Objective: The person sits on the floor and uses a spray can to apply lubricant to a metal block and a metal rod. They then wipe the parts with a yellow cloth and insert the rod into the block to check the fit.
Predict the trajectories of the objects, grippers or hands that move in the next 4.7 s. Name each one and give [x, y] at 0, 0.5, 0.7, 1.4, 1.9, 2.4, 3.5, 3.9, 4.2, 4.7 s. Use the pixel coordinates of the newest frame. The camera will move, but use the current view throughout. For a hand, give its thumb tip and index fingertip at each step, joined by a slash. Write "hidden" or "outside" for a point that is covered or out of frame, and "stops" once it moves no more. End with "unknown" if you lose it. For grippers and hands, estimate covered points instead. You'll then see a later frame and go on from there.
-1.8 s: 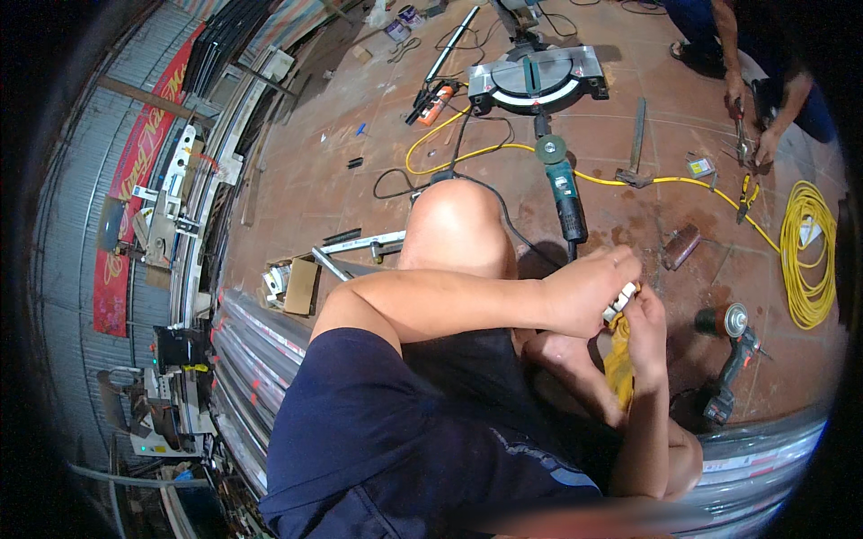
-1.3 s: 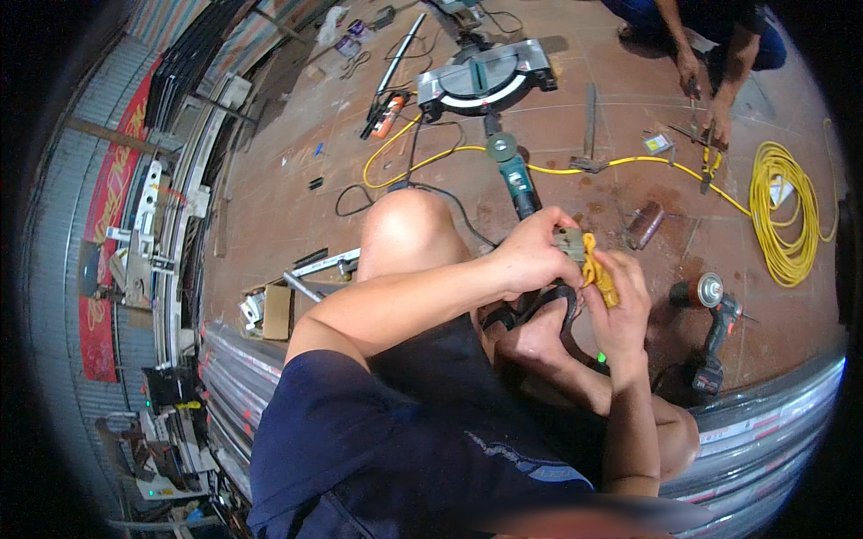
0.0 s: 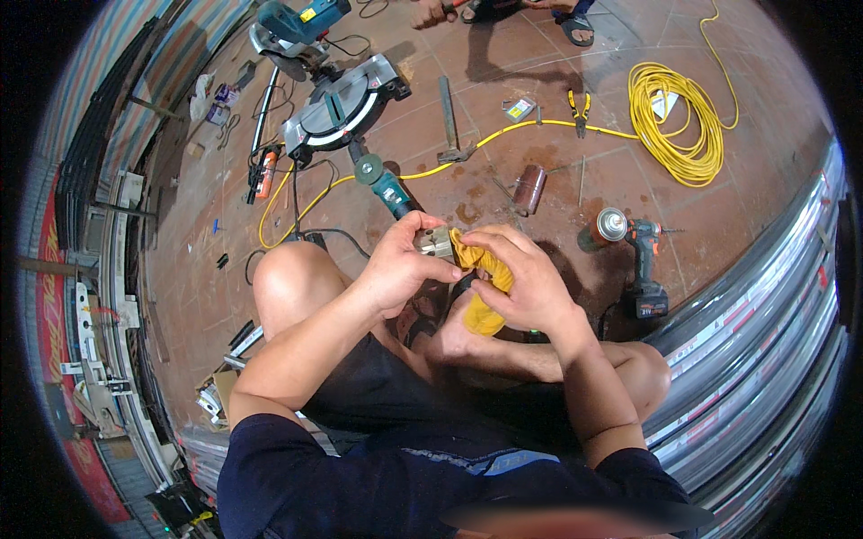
metal block with holes: [437, 244] [443, 263] [451, 275] [427, 239] [438, 281] [440, 284] [456, 274] [471, 280] [456, 276] [451, 266]
yellow cloth: [485, 286] [495, 289] [491, 315] [509, 334] [498, 347] [470, 346] [507, 313] [500, 301] [504, 278] [549, 285]
left hand: [456, 274]/[449, 229] [452, 293]/[448, 245] [447, 291]/[464, 249] [447, 264]/[438, 223] [443, 310]/[446, 262] [431, 298]/[450, 255] [459, 297]/[455, 231] [467, 300]/[477, 235] [451, 288]/[467, 237] [445, 270]/[470, 223]
right hand: [477, 281]/[468, 242] [468, 278]/[475, 258] [463, 268]/[461, 268] [466, 275]/[466, 239] [455, 297]/[459, 288] [458, 282]/[449, 270] [469, 272]/[454, 268] [492, 268]/[468, 250] [470, 269]/[465, 247] [494, 251]/[474, 259]

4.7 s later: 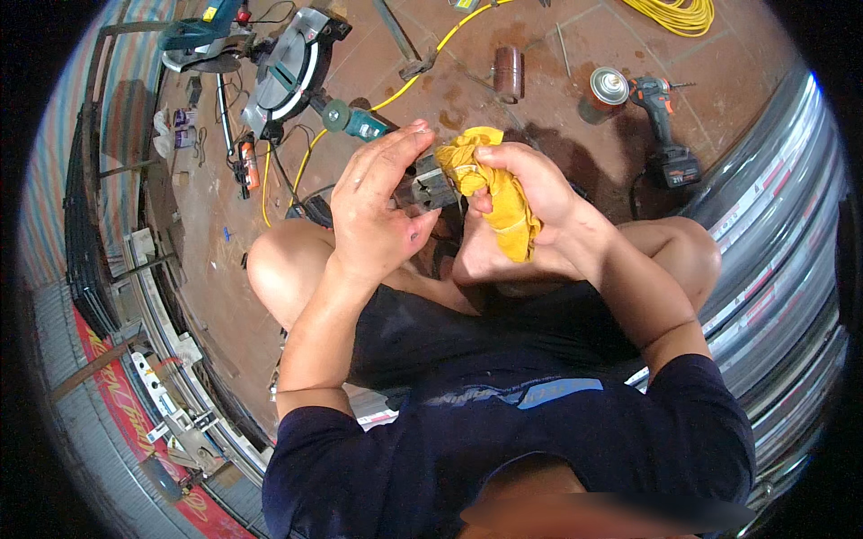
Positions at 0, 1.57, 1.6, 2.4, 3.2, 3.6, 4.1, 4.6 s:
metal block with holes: [429, 185] [355, 178] [357, 182] [329, 192] [362, 155] [377, 152] [389, 149] [384, 144]
yellow cloth: [496, 189] [603, 160] [603, 159] [587, 156] stops
dark metal rod: [572, 196] [572, 196] [572, 196] [538, 154] [410, 170] [425, 176] [438, 165] [445, 156]
left hand: [427, 191]/[429, 132] [312, 157]/[358, 142] [312, 156]/[358, 147] [288, 170]/[328, 169] [321, 138]/[381, 134] [339, 134]/[392, 130] [356, 136]/[396, 129] [354, 134]/[397, 127]
right hand: [475, 152]/[457, 168] [563, 182]/[566, 168] [566, 186]/[568, 172] [544, 149]/[555, 147] [431, 200]/[407, 162] [429, 201]/[436, 170] [442, 191]/[464, 156] [438, 182]/[471, 163]

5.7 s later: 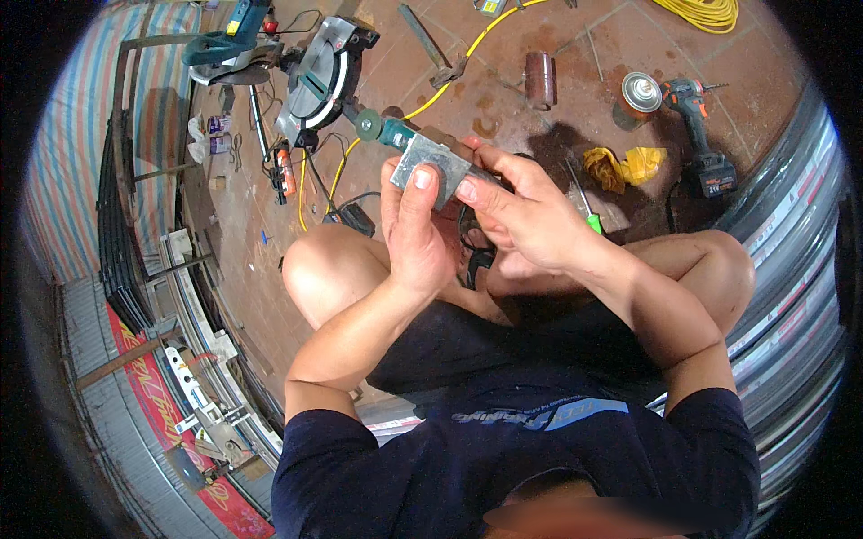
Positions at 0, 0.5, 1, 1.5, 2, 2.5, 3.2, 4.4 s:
metal block with holes: [430, 170] [413, 160] [438, 172] [409, 162] [425, 159] [415, 155] [443, 159] [453, 151]
dark metal rod: [483, 179] [474, 188] [452, 157] [468, 183] [473, 178] [468, 174] [445, 146] [487, 179]
left hand: [406, 167]/[440, 133] [418, 179]/[387, 137] [487, 213]/[407, 154] [387, 159]/[393, 134] [414, 149]/[413, 133] [393, 145]/[407, 130] [483, 183]/[414, 149] [468, 168]/[432, 133]
right hand: [458, 192]/[453, 181] [480, 169]/[455, 173] [474, 210]/[486, 169] [492, 162]/[462, 171] [459, 204]/[474, 180] [485, 148]/[459, 184] [471, 200]/[478, 150] [499, 159]/[486, 181]

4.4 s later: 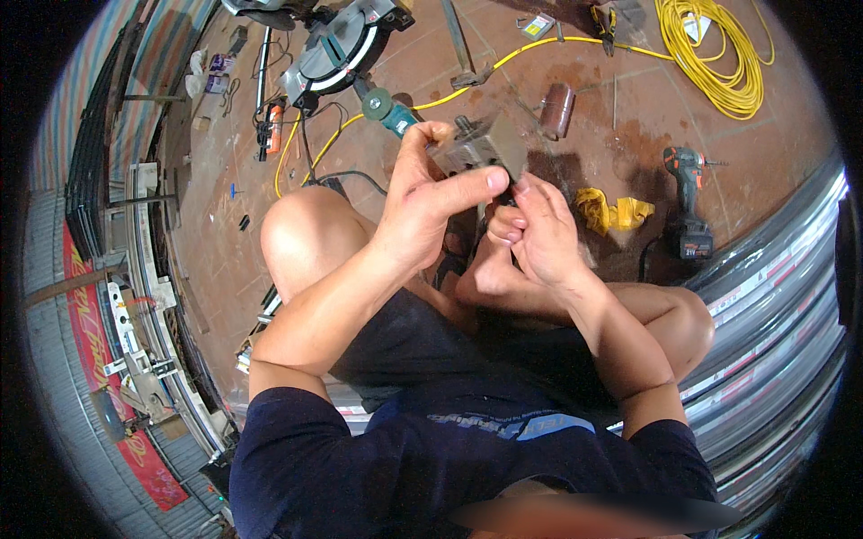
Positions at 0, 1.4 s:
left hand: [496, 172]/[463, 129] [448, 132]/[492, 126]
right hand: [518, 173]/[498, 189] [477, 197]/[473, 180]

